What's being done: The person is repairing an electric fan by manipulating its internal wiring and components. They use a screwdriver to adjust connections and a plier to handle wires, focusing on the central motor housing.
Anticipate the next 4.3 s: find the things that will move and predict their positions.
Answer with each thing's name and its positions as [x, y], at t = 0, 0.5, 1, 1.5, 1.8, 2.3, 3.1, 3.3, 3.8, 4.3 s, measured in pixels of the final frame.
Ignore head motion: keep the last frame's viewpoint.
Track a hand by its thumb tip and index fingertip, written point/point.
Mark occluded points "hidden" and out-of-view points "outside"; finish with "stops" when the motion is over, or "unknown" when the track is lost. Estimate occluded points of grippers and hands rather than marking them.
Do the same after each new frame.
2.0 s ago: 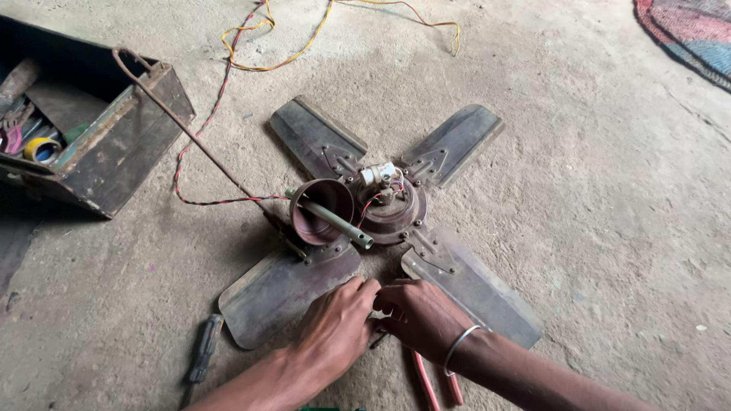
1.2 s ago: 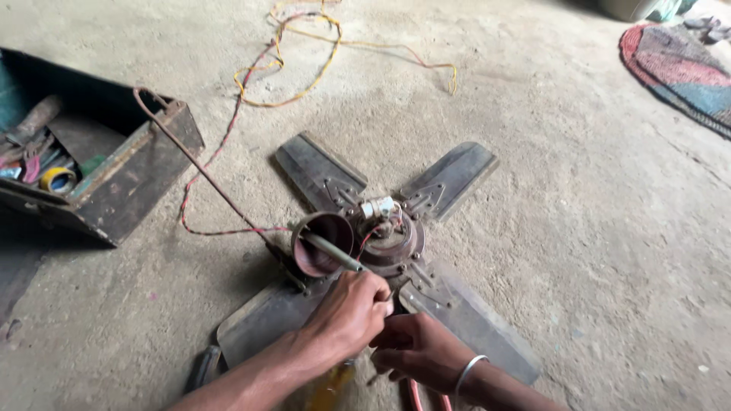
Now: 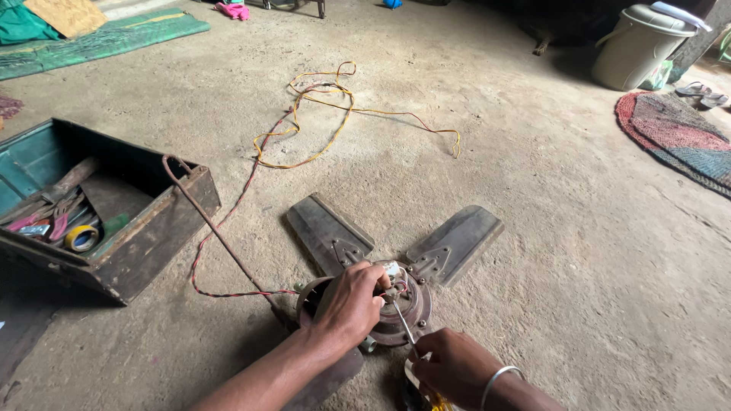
yellow-handled screwdriver: [423, 365] [418, 373] [425, 385] [428, 380] [429, 381] [430, 366] [438, 380] [441, 377] [437, 383] [435, 380]
left hand: [378, 298]/[384, 286] [384, 301]/[381, 292] [385, 294]/[382, 289] stops
right hand: [414, 367]/[418, 371] [409, 358]/[412, 364] [412, 360]/[417, 365] [415, 357]/[416, 360] [416, 357]/[414, 355] [414, 340]/[419, 338] [409, 329]/[410, 344] [412, 330]/[409, 346] [402, 331]/[412, 343] [405, 326]/[408, 344]

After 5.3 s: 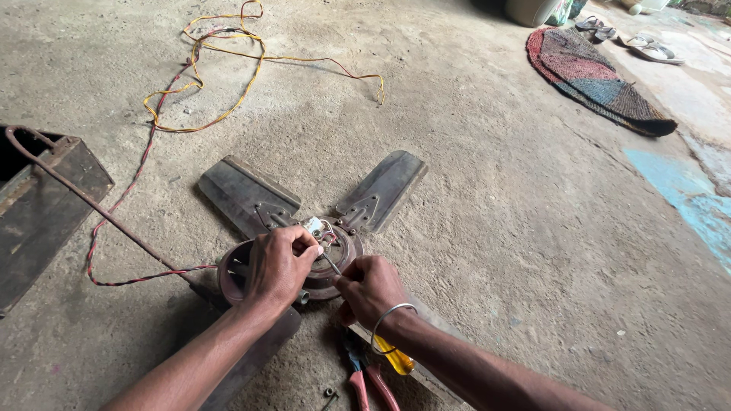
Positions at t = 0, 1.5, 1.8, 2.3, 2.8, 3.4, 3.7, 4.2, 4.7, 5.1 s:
yellow-handled screwdriver: [369, 323] [374, 323] [389, 327] [380, 297] [372, 298] [368, 299] [370, 299] [372, 300] [373, 309] [374, 309]
left hand: [318, 247]/[314, 249] [321, 250]/[315, 249] [305, 258]/[301, 245] [304, 262]/[301, 253] [305, 259]/[305, 251] [307, 260]/[304, 250] [304, 261]/[302, 254] [310, 246]/[314, 250] [314, 263]/[314, 265] [312, 264]/[311, 269]
right hand: [335, 278]/[341, 289] [334, 273]/[335, 282] [342, 267]/[345, 276] [339, 244]/[342, 252] [329, 246]/[336, 252] [317, 251]/[324, 246] [314, 248]/[318, 255] [315, 250]/[323, 257] [322, 256]/[326, 261] [323, 261]/[323, 262]

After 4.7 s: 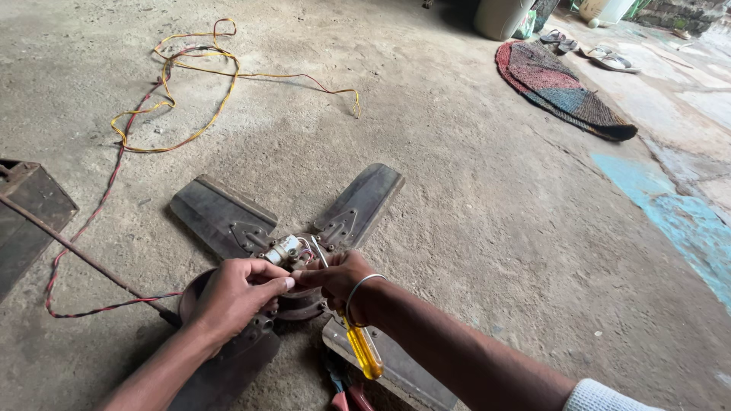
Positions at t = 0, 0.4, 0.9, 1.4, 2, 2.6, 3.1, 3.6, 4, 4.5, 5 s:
yellow-handled screwdriver: [353, 326] [353, 326] [357, 315] [356, 310] [359, 304] [363, 301] [365, 303] [329, 315] [321, 319] [319, 326] [314, 267]
brown fan canopy with metal downrod: [196, 297] [196, 297] [196, 297] [196, 297] [196, 297] [196, 297] [196, 297] [222, 289] [225, 301] [181, 215] [220, 192]
red and black twisted wire: [49, 308] [49, 308] [49, 308] [49, 308] [49, 308] [49, 308] [49, 308] [49, 308] [49, 308] [91, 269] [79, 257]
left hand: [290, 283]/[290, 284] [288, 284]/[287, 289] [282, 274]/[286, 281] [286, 269]/[288, 276] [285, 271]/[287, 280] [283, 265]/[285, 272] [286, 273]/[292, 272] [250, 294]/[229, 292] [265, 312]/[226, 293] [246, 240]/[217, 218] [278, 213]/[259, 191]
right hand: [298, 275]/[302, 279] [299, 280]/[300, 281] [294, 277]/[291, 273] [296, 273]/[295, 267] [293, 272]/[296, 268] [294, 274]/[304, 265] [297, 272]/[303, 269] [301, 231]/[292, 268] [299, 231]/[288, 271] [298, 243]/[286, 282] [292, 260]/[277, 297]

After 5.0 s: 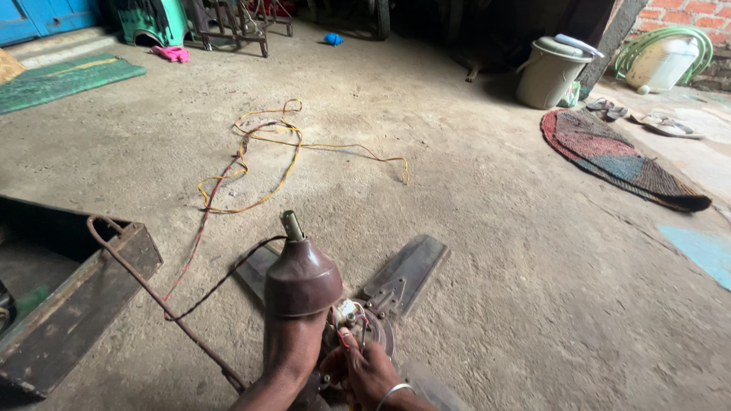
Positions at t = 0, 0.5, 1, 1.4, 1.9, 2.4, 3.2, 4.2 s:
yellow-handled screwdriver: [363, 337] [365, 334] [366, 331] [369, 331] [371, 330] [360, 395] outside outside
brown fan canopy with metal downrod: [302, 277] [329, 278] [339, 279] [333, 273] [336, 277] [337, 284] stops
red and black twisted wire: [170, 317] [174, 313] [174, 309] [177, 313] [176, 314] [171, 319] [176, 328] [186, 330]
left hand: [337, 286]/[321, 264] [354, 296]/[346, 282] [356, 301]/[352, 296] [352, 292]/[351, 298] [349, 305]/[346, 295] [351, 311]/[349, 300] [342, 322]/[338, 327] [352, 324]/[346, 322]
right hand: [342, 328]/[326, 366] [352, 325]/[336, 355] [347, 332]/[345, 363] [351, 325]/[336, 364] [353, 325]/[339, 361] [353, 323]/[336, 357] [353, 338]/[338, 372] [343, 363]/[345, 386]

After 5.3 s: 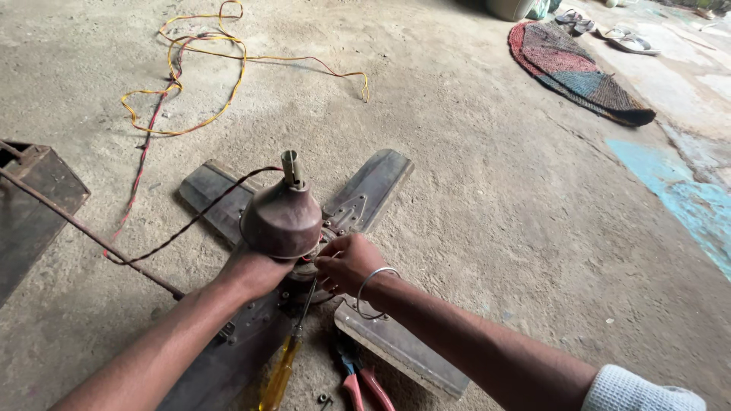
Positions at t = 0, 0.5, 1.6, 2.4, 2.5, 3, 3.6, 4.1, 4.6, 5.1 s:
brown fan canopy with metal downrod: [282, 218] [289, 224] [295, 218] [288, 211] [290, 200] [301, 199] [288, 202] [291, 202] [292, 203] [297, 204]
left hand: [301, 253]/[294, 245] [303, 263]/[288, 268] [296, 267]/[288, 264] [295, 252]/[292, 228] [295, 246]/[294, 247] [294, 243]/[298, 244] [296, 242]/[297, 245] [294, 241]/[294, 249] [290, 248]/[287, 238] [293, 244]/[292, 228]
right hand: [317, 260]/[319, 267] [316, 261]/[317, 266] [317, 256]/[319, 227] [273, 254]/[299, 178] [283, 245]/[308, 166] [290, 241]/[312, 156] [261, 236]/[302, 173] [277, 242]/[300, 168] [290, 247]/[280, 168] [288, 257]/[305, 163]

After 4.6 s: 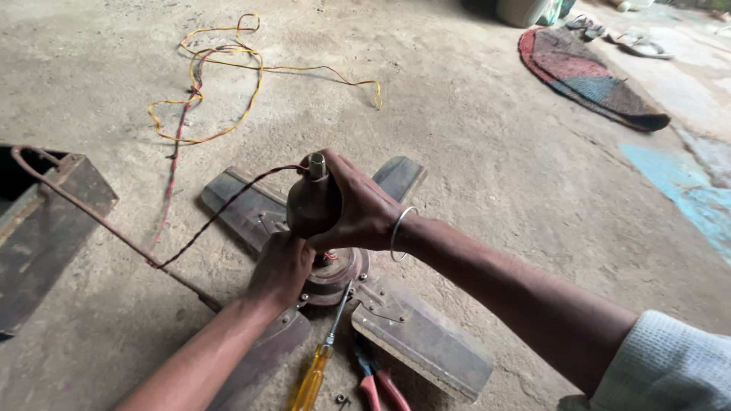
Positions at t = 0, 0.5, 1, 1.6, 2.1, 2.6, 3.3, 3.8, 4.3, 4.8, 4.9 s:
left hand: [311, 248]/[308, 238] [315, 243]/[313, 227] [311, 245]/[301, 230] [298, 259]/[307, 259] [314, 277]/[325, 258] [310, 312]/[326, 258] [322, 308]/[343, 294] [330, 355]/[350, 339] [344, 399]/[342, 344] [329, 407]/[337, 393] [334, 410]/[339, 396]
right hand: [314, 244]/[305, 168] [313, 254]/[327, 163] [332, 272]/[341, 194] [327, 274]/[331, 255] [330, 278]/[319, 275] [328, 289]/[312, 287] [331, 295]/[322, 312] [339, 353]/[340, 356] [354, 380]/[353, 367] [360, 390]/[361, 386] [361, 388]/[365, 387]

